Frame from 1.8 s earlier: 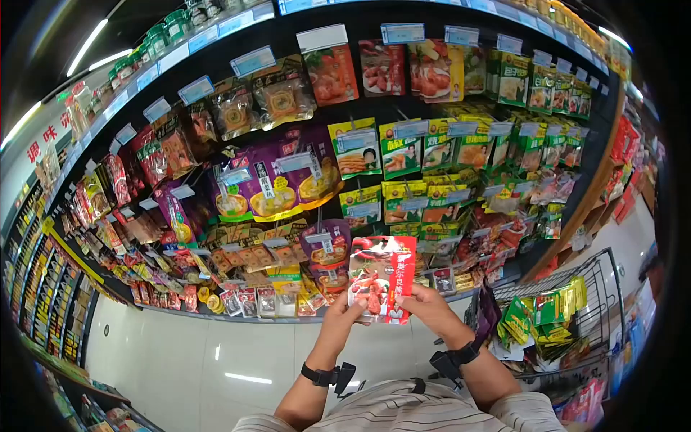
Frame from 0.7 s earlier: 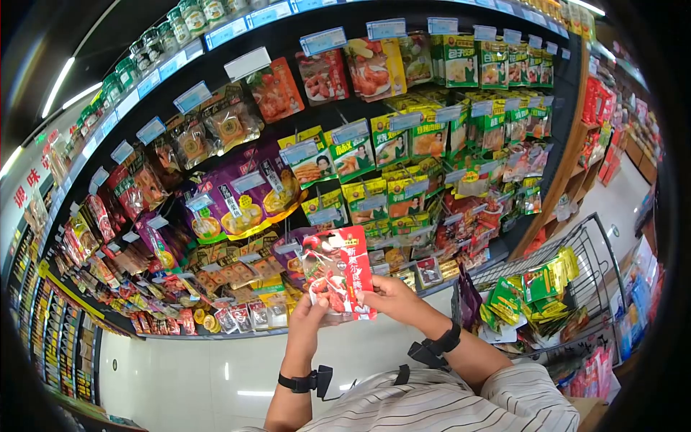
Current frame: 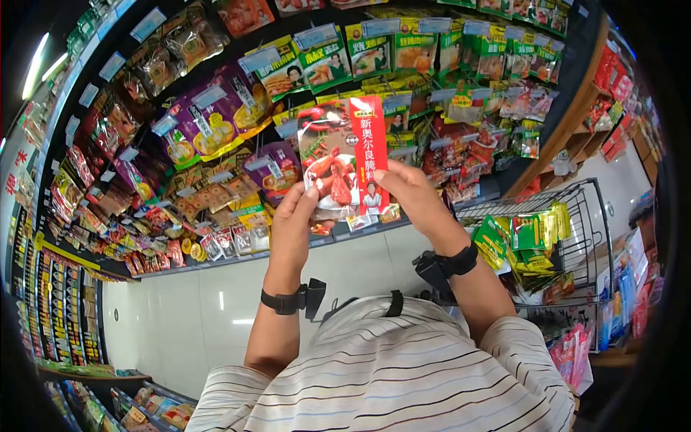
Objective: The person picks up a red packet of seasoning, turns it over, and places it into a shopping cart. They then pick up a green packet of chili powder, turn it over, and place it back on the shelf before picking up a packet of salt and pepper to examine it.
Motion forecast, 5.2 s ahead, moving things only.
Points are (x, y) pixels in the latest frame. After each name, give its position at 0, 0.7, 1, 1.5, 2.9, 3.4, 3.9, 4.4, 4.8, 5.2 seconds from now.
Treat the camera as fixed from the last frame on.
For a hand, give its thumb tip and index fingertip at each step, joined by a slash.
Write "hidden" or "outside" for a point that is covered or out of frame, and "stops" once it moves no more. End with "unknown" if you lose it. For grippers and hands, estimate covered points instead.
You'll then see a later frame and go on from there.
red seasoning packet: (343, 158) (333, 143) (318, 138) (302, 128) (278, 70) (277, 62) (297, 53) (297, 65) (298, 50) (292, 22)
left hand: (312, 189)/(323, 182) (301, 176)/(313, 167) (291, 165)/(303, 157) (282, 138)/(285, 124) (255, 95)/(256, 73) (256, 87)/(252, 65) (280, 78)/(268, 55) (265, 51)/(268, 38) (257, 30)/(272, 27) (270, 24)/(276, 19)
right hand: (377, 172)/(363, 171) (370, 157)/(355, 156) (355, 151)/(342, 150) (336, 142)/(325, 140) (298, 79)/(296, 78) (298, 67)/(295, 68) (322, 60)/(316, 63) (328, 72)/(322, 74) (329, 54)/(322, 58) (315, 22)/(307, 27)

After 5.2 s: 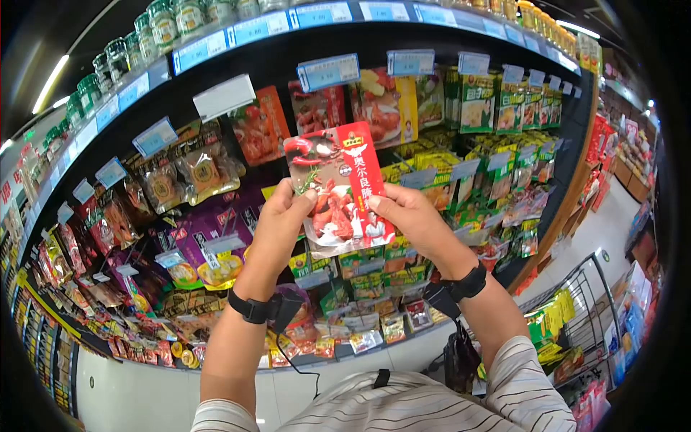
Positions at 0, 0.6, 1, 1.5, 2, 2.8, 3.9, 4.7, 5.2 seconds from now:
red seasoning packet: (339, 188) (305, 163) (312, 151) (330, 130) (336, 125) (320, 119) stops
left hand: (315, 191)/(318, 178) (284, 158)/(290, 148) (291, 146)/(295, 134) (309, 123)/(313, 115) (316, 117)/(319, 110) (304, 109)/(296, 115) (399, 308)/(409, 295) (409, 367)/(410, 365) (462, 374)/(454, 375)
right hand: (371, 198)/(356, 197) (376, 108)/(369, 95) (377, 62)/(362, 43) (377, 56)/(359, 38) (377, 61)/(358, 47) (403, 94)/(382, 80) (431, 331)/(426, 336) (522, 348)/(518, 344) (552, 333)/(549, 336)

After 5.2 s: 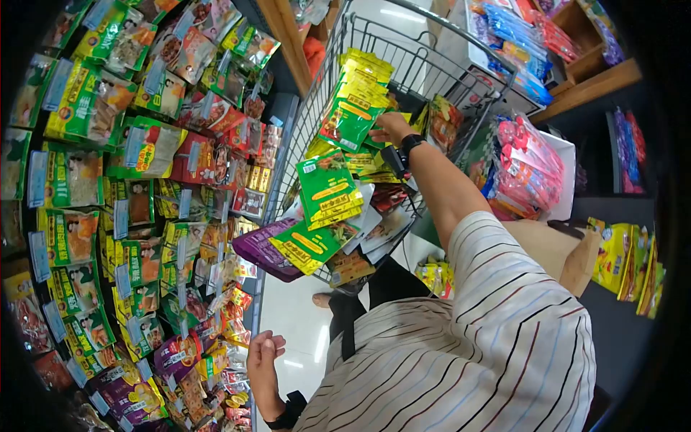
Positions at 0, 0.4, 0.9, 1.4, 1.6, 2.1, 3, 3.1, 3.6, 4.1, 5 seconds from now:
green and yellow chili powder packet: (352, 117) (349, 119) (348, 119) (351, 105) (311, 94) (174, 337) (164, 409) (163, 409) (203, 396) (223, 387) (238, 380)
left hand: (266, 340)/(269, 334) (272, 329)/(276, 326) (273, 324)/(278, 321) (264, 311)/(268, 305) (252, 303)/(237, 282) (210, 372)/(191, 359) outside/(174, 421) outside/(174, 420) (213, 415)/(209, 401) (230, 404)/(229, 391) (243, 395)/(243, 384)
right hand: (375, 117)/(375, 120) (369, 121)/(371, 124) (366, 123)/(367, 126) (350, 95)/(354, 101) (319, 111)/(326, 116) (195, 383)/(191, 374) (180, 425)/(183, 418) (180, 426)/(183, 419) (217, 414)/(220, 406) (231, 400)/(235, 393) (251, 394)/(250, 387)

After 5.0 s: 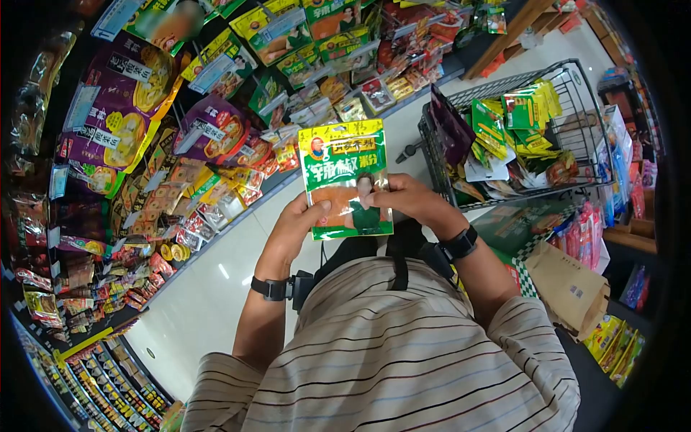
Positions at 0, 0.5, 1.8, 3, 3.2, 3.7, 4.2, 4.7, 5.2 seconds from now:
green and yellow chili powder packet: (345, 179) (352, 184) (430, 216) (367, 127) (353, 119) (365, 101) (375, 78) stops
left hand: (328, 203)/(333, 193) (335, 210)/(341, 200) (411, 235)/(407, 227) (335, 134)/(343, 133) (321, 128)/(329, 127) (332, 99)/(339, 99) (351, 72)/(355, 73) (352, 69)/(356, 70) (347, 73)/(352, 75)
right hand: (368, 200)/(361, 197) (371, 203)/(365, 202) (451, 229)/(442, 232) (405, 122)/(397, 135) (390, 114)/(385, 127) (399, 95)/(391, 110) (405, 76)/(398, 85) (404, 70)/(397, 77) (403, 69)/(402, 79)

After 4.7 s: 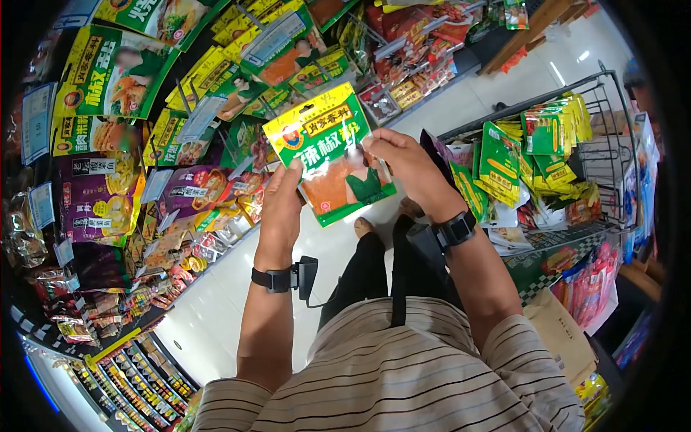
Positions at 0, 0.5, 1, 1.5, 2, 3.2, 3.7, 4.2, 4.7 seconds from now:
green and yellow chili powder packet: (329, 154) (330, 157) (324, 162) (336, 153) (356, 143) (315, 167) (313, 159) (333, 141) (286, 84)
left hand: (294, 161)/(306, 149) (291, 163)/(305, 153) (287, 168)/(300, 159) (302, 174)/(313, 164) (321, 166)/(330, 156) (292, 185)/(300, 173) (291, 182)/(299, 167) (293, 163)/(303, 151) (266, 116)/(276, 112)
right hand: (369, 143)/(361, 152) (369, 140)/(368, 153) (365, 144)/(361, 151) (365, 143)/(358, 146) (381, 136)/(374, 142) (352, 157)/(350, 162) (349, 152)/(348, 159) (355, 140)/(349, 149) (328, 78)/(325, 89)

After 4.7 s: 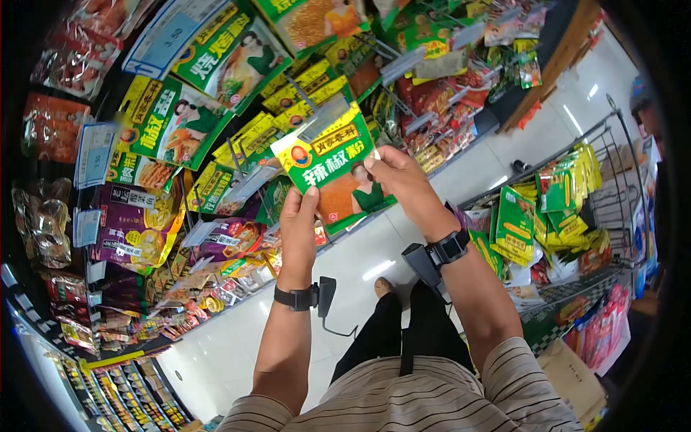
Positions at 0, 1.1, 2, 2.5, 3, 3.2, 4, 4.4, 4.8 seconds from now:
green and yellow chili powder packet: (336, 167) (324, 140) (325, 119) (316, 103) stops
left hand: (311, 188)/(319, 185) (306, 159)/(312, 158) (301, 127)/(306, 131) (311, 149)/(297, 144) (336, 203)/(335, 195) (351, 252)/(352, 250) (383, 296)/(385, 290) (419, 315)/(417, 314) (445, 333)/(436, 333)
right hand: (368, 159)/(365, 168) (343, 121)/(343, 123) (324, 86)/(329, 85) (316, 80)/(327, 81) (346, 109)/(347, 111) (359, 167)/(360, 175) (482, 305)/(476, 305) (570, 184)/(568, 187) (539, 182)/(533, 179)

